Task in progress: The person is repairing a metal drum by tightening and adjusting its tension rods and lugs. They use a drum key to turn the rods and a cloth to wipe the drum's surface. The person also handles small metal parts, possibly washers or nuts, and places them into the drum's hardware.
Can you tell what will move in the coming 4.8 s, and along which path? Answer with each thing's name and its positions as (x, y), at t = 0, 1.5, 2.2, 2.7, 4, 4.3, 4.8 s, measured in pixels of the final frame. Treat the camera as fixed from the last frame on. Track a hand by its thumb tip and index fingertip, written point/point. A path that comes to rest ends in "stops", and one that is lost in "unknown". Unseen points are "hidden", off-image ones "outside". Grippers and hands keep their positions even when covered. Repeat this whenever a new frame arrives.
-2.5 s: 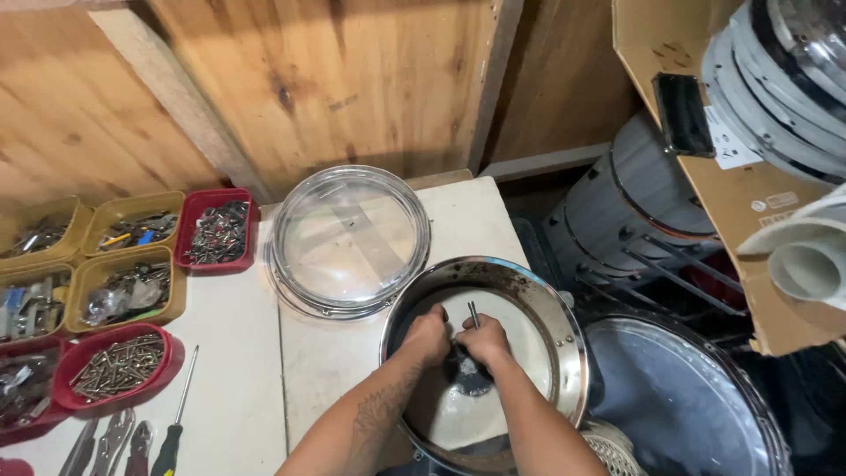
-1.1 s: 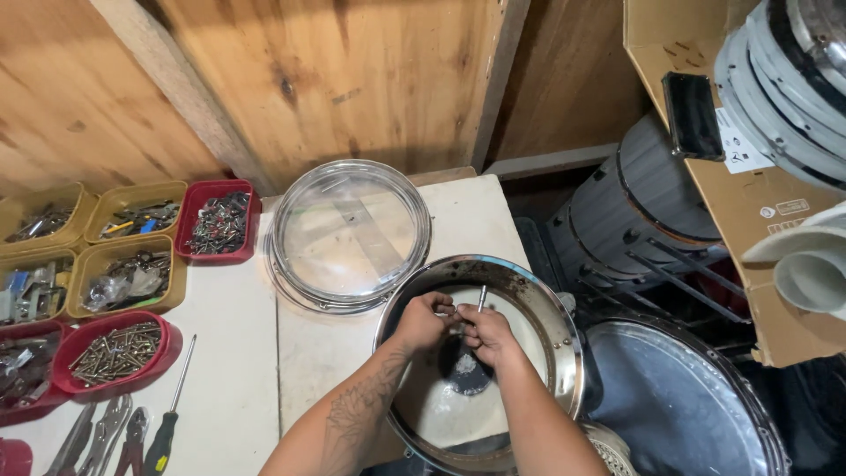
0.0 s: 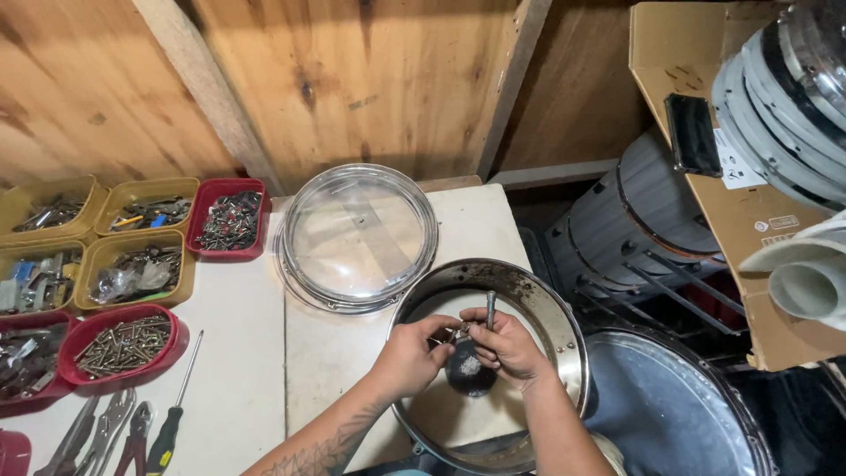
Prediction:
metal drum key wrench: (490, 311) (473, 339) (489, 324) (483, 321) (451, 329) stops
chrome drum lug: (452, 335) (449, 330) (449, 329) (444, 333) (352, 339) stops
left hand: (451, 346)/(459, 324) (444, 323)/(430, 310) (459, 333)/(444, 338) (457, 337)/(439, 339) (376, 336)/(362, 335) (381, 338)/(369, 332) (385, 335)/(373, 325)
right hand: (470, 331)/(461, 318) (454, 343)/(450, 330) (464, 334)/(461, 330) (460, 335)/(456, 331) (448, 342)/(451, 343) stops

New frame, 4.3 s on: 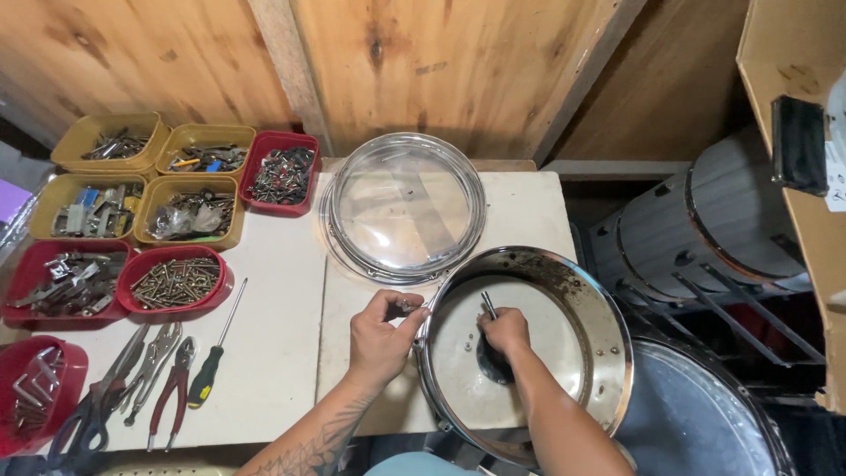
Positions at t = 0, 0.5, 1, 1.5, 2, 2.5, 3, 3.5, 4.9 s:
chrome snare drum shell: (525, 357) (525, 357) (525, 357) (525, 357) (525, 357) (525, 357) (525, 357) (525, 357) (507, 347)
metal drum key wrench: (488, 305) (488, 308) (487, 316) (473, 340) (486, 325) (507, 302) (403, 317) (345, 340) (434, 369)
chrome drum lug: (400, 309) (402, 304) (400, 302) (397, 302) (393, 303) (384, 301) (355, 322) (295, 327) (389, 294)
left hand: (426, 312)/(415, 304) (430, 309)/(419, 298) (426, 306)/(415, 297) (423, 306)/(411, 297) (418, 309)/(406, 300) (396, 306)/(394, 285) (355, 307)/(363, 308) (297, 328)/(301, 315) (394, 304)/(388, 298)
right hand: (480, 318)/(483, 319) (482, 321)/(484, 323) (483, 330)/(487, 328) (472, 380)/(480, 366) (478, 344)/(494, 337) (512, 299)/(496, 306) (417, 331)/(406, 339) (363, 353)/(350, 353) (414, 361)/(417, 377)

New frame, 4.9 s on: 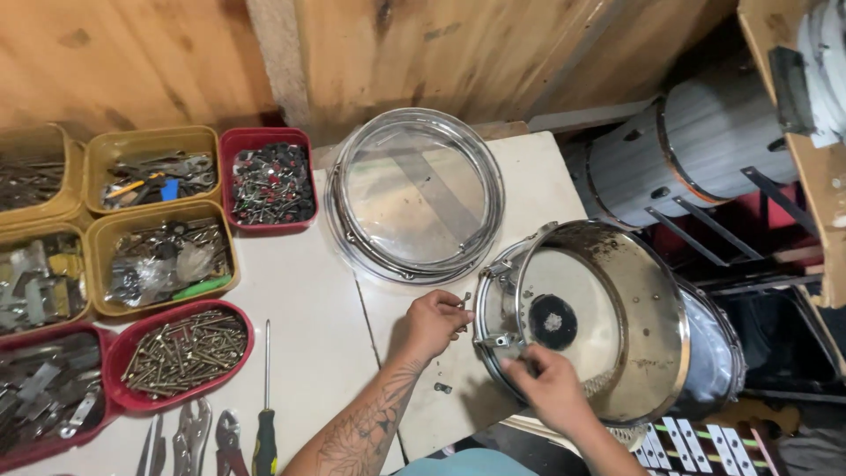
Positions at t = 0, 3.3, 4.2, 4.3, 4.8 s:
metal drum key wrench: (530, 366) (564, 335) (545, 327) (544, 326) (542, 335)
right hand: (505, 363)/(513, 377) (546, 334)/(560, 357) (527, 328)/(535, 326) (527, 329)/(536, 324) (530, 336)/(538, 326)

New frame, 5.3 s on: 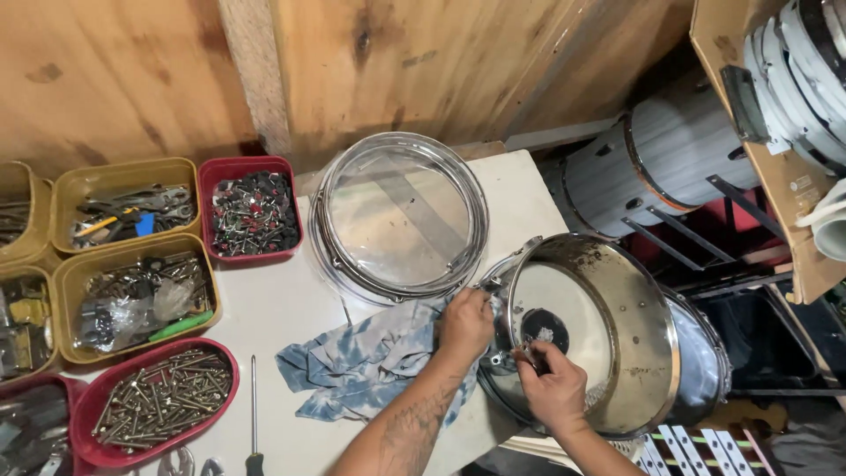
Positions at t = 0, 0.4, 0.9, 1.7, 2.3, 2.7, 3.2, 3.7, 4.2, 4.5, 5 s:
left hand: (484, 307)/(488, 302) (480, 315)/(488, 310) (485, 332)/(486, 335) (477, 337)/(488, 331) (479, 333)/(485, 325) (483, 307)/(497, 298) (488, 296)/(499, 289) (498, 319)/(509, 311) (489, 309)/(499, 302) (492, 327)/(497, 323) (487, 342)/(499, 337)

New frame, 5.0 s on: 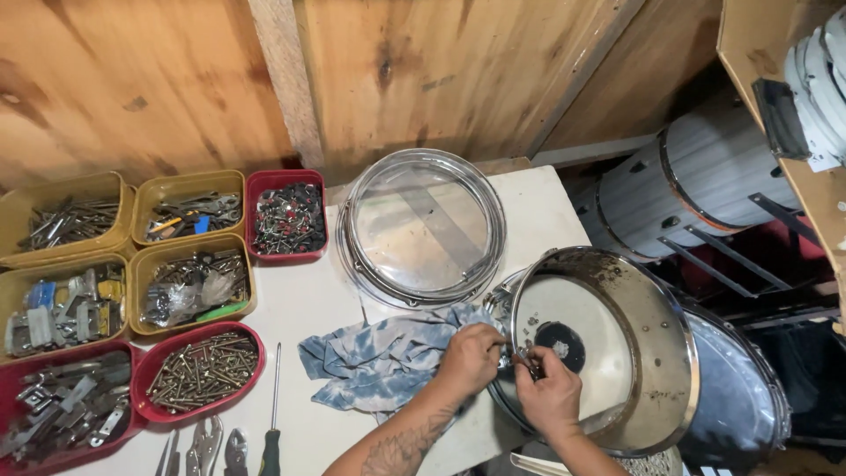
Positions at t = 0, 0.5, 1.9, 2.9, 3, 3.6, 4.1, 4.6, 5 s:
chrome snare drum shell: (592, 350) (593, 352) hidden (585, 352) (586, 357) (577, 362) stops
metal drum key wrench: (531, 365) (533, 363) hidden (510, 387) (512, 398) (534, 434) stops
blue and white tie-dye cloth: (386, 360) (386, 360) (324, 344) stops
dark sandpaper piece: hidden hidden outside hidden hidden (424, 362) (443, 356) (473, 347) (489, 364)
left hand: (493, 345)/(505, 340) (481, 327)/(487, 327) outside unknown

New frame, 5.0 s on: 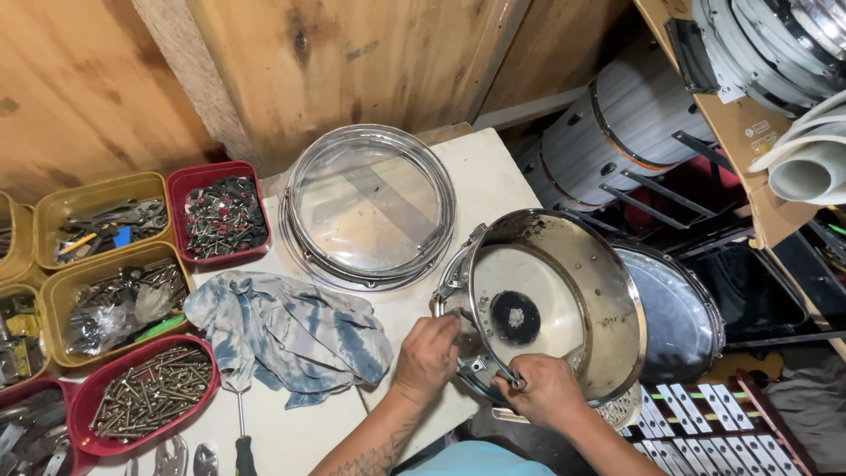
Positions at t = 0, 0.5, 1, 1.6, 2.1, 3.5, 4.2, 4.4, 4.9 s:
chrome snare drum shell: (542, 308) (542, 310) (541, 309) (539, 310) (539, 311) (525, 295) (538, 319) stops
metal drum key wrench: (516, 381) (516, 381) (515, 381) (513, 381) (511, 380) (503, 366) (500, 367) (498, 363) (494, 363)
blue and white tie-dye cloth: (290, 335) (290, 335) (290, 335) (290, 335) (290, 335) (290, 335) (290, 335) (291, 333) (350, 334)
dark sandpaper piece: (461, 327) (461, 326) (460, 327) (460, 327) (464, 340) outside outside stops
left hand: (454, 339)/(461, 322) (460, 334)/(463, 325) (455, 331)/(461, 318) (471, 340)/(468, 326) (473, 357)/(470, 346) outside (337, 389)/(327, 342) (379, 357)/(378, 338) (445, 345)/(442, 333)
right hand: (498, 378)/(525, 387) (498, 378)/(523, 387) (497, 378)/(524, 386) (494, 379)/(521, 387) (493, 379)/(518, 386) (479, 375)/(502, 379) (477, 371)/(484, 359) (476, 371)/(477, 347) (472, 372)/(475, 348)

